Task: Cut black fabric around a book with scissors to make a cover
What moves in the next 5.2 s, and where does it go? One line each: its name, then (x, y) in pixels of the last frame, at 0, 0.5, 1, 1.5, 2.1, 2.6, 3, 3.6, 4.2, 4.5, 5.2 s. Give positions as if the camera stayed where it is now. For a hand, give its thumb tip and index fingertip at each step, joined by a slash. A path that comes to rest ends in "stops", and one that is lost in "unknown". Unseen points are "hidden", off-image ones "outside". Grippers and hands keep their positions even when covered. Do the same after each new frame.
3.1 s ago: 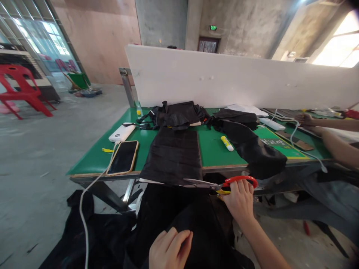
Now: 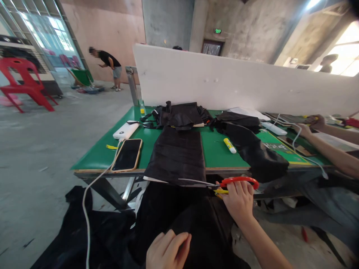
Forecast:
scissors with red and yellow handles: (218, 186) (219, 186) (219, 186) (219, 185) (219, 185) (218, 186) (218, 187) (218, 188) (221, 190) (239, 205) (243, 200)
right hand: (223, 185)/(226, 186) (225, 186)/(228, 187) (224, 185)/(228, 186) (226, 185)/(226, 186) (225, 184)/(225, 182) (226, 185)/(226, 185) (229, 187)/(227, 188) (227, 187)/(230, 188) (228, 190)/(233, 191) (238, 209)/(246, 203) (247, 214)/(248, 207)

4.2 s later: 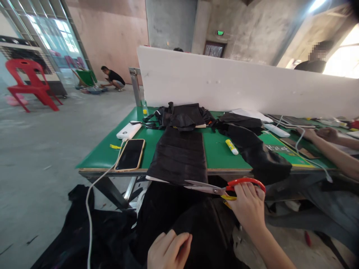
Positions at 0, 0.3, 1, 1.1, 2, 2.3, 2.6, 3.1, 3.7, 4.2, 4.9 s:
scissors with red and yellow handles: (223, 191) (241, 206) (245, 202) (243, 200) (234, 191) (233, 191) (235, 196) (242, 211) (235, 196) (230, 193) (228, 197)
right hand: (230, 191)/(235, 192) (240, 210)/(248, 205) (249, 215)/(250, 209) (248, 213)/(249, 207) (242, 200)/(245, 199) (241, 201)/(246, 201) (243, 209)/(247, 206) (252, 228)/(248, 220) (244, 204)/(241, 208) (236, 202)/(238, 203) (234, 208)/(239, 207)

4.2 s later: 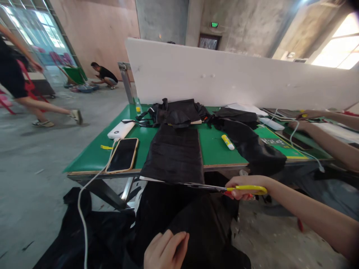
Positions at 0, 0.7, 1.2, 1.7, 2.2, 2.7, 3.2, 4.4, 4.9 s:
scissors with red and yellow handles: (226, 189) (225, 194) (232, 196) (224, 190) (225, 190) (228, 204) (227, 193) (225, 204) (222, 192)
right hand: (232, 199)/(234, 198) (230, 204)/(236, 202) (240, 207)/(236, 205) (228, 199)/(229, 199) (231, 199)/(233, 198) (240, 223)/(235, 207) (234, 203)/(230, 201) (234, 218)/(227, 211) (229, 202)/(225, 201)

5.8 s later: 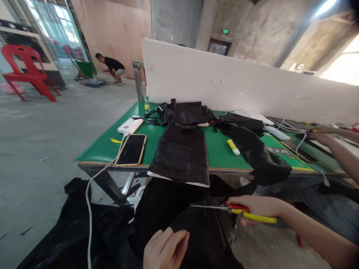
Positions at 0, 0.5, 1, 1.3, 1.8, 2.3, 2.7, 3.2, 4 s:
scissors with red and yellow handles: (231, 209) (229, 197) (228, 195) (227, 194) (226, 194) (240, 211) (251, 191) (266, 181) (263, 198)
book covered in black fabric: (181, 153) (181, 153) (181, 153) (181, 153) (181, 153) (181, 153) (181, 153) (191, 153) (203, 158)
left hand: (184, 234)/(186, 236) (183, 232)/(186, 235) (182, 233)/(185, 235) (182, 232)/(185, 235) (181, 232)/(185, 236) (159, 225)/(165, 218) (147, 177)/(148, 173) (185, 153)/(182, 152) (173, 194)/(178, 189)
right hand: (243, 225)/(231, 211) (236, 207)/(231, 207) (237, 205)/(230, 205) (234, 203)/(230, 206) (231, 203)/(235, 203) (242, 226)/(243, 214) (242, 194)/(245, 190) (243, 183)/(252, 183) (265, 187)/(264, 188)

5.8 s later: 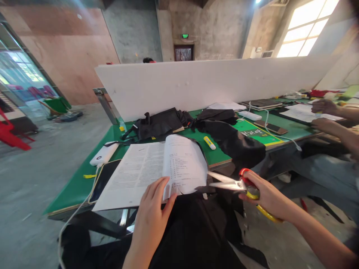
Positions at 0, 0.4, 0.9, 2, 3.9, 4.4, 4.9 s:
scissors with red and yellow handles: (243, 186) (230, 178) (223, 176) (223, 178) (226, 177) stops
left hand: (174, 195)/(171, 179) (179, 192)/(181, 189) (179, 193)/(182, 191) (177, 193)/(179, 191) stops
right hand: (243, 191)/(246, 182) (235, 184)/(230, 173) (228, 182)/(224, 173) (227, 189)/(226, 176) (231, 187)/(227, 176) unknown

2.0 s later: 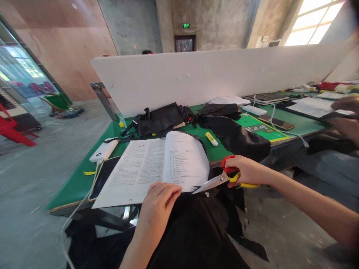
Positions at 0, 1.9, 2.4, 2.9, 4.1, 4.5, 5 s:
scissors with red and yellow handles: (226, 176) (229, 175) (229, 176) (229, 176) (216, 191) stops

